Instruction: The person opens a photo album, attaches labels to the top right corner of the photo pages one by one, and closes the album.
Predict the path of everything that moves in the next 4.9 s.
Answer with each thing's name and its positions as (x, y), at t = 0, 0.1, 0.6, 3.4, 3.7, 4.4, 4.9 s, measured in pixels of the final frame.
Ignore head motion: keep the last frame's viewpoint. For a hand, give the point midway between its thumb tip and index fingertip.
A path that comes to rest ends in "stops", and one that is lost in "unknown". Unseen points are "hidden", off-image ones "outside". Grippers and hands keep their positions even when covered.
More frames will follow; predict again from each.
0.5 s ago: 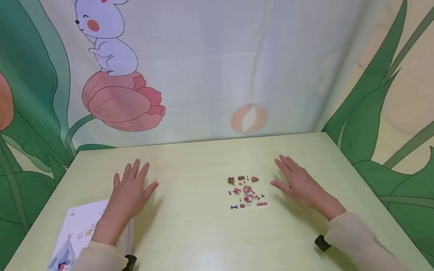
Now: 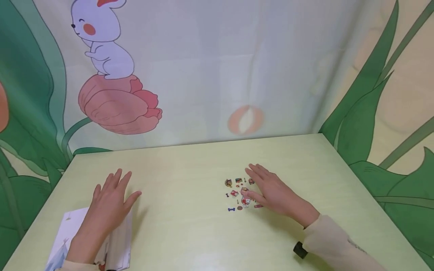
white illustrated photo album: (87, 242) (87, 242) (87, 242) (119, 235) (128, 232) (139, 229) (148, 227)
left hand: (140, 177) (138, 178) (117, 185) (105, 221) (113, 218) (124, 213) (133, 208)
right hand: (238, 176) (235, 177) (215, 188) (145, 230) (152, 227) (163, 221) (171, 219)

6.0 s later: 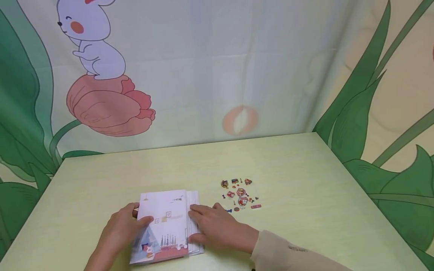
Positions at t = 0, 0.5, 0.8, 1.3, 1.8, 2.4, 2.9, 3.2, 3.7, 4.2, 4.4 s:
white illustrated photo album: (167, 225) (175, 224) (179, 223) (184, 222) stops
left hand: (149, 203) (156, 201) (159, 201) (163, 200) (169, 202) (182, 219) (185, 226) (186, 227) (185, 226) (184, 224) (182, 222)
right hand: (187, 215) (194, 214) (197, 214) (200, 214) (200, 214) (199, 211) (200, 204) (199, 204) stops

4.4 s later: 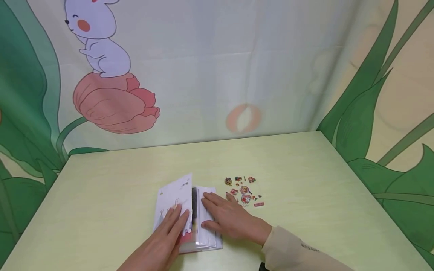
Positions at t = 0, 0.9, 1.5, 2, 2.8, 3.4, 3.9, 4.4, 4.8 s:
white illustrated photo album: (186, 217) (185, 219) (179, 219) (172, 218) (164, 219) stops
left hand: (186, 218) (169, 211) (148, 204) (135, 205) (119, 214) (125, 224) (132, 229) stops

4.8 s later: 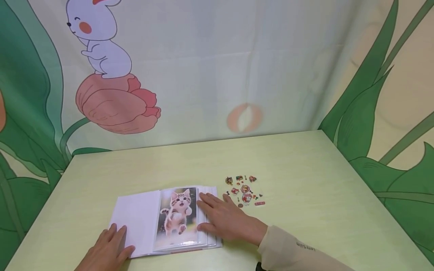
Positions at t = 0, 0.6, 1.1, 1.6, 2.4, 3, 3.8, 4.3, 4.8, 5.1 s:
left hand: (136, 230) (147, 214) (170, 202) (199, 192) (222, 189) stops

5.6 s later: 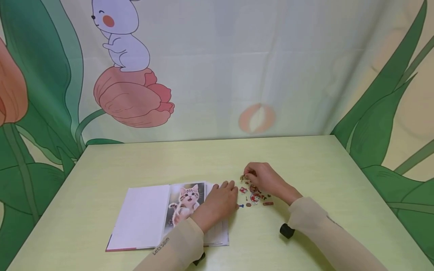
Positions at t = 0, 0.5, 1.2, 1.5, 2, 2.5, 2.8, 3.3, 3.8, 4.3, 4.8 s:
small yellow cartoon sticker: (243, 178) (244, 176) (237, 175) (230, 175) (219, 175) (206, 181) (203, 184) (201, 187) stops
left hand: (230, 191) (231, 189) (206, 183) (194, 185) (187, 188) (191, 196) (192, 199) stops
right hand: (237, 172) (238, 171) (231, 169) (225, 168) (214, 168) (202, 173) (199, 175) (197, 177) stops

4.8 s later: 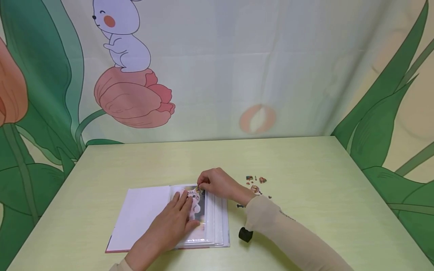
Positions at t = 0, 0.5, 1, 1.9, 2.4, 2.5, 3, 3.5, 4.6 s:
right hand: (196, 180) (196, 180) (196, 179) (196, 190) (197, 190) (197, 190) (198, 191) (200, 188) (201, 189)

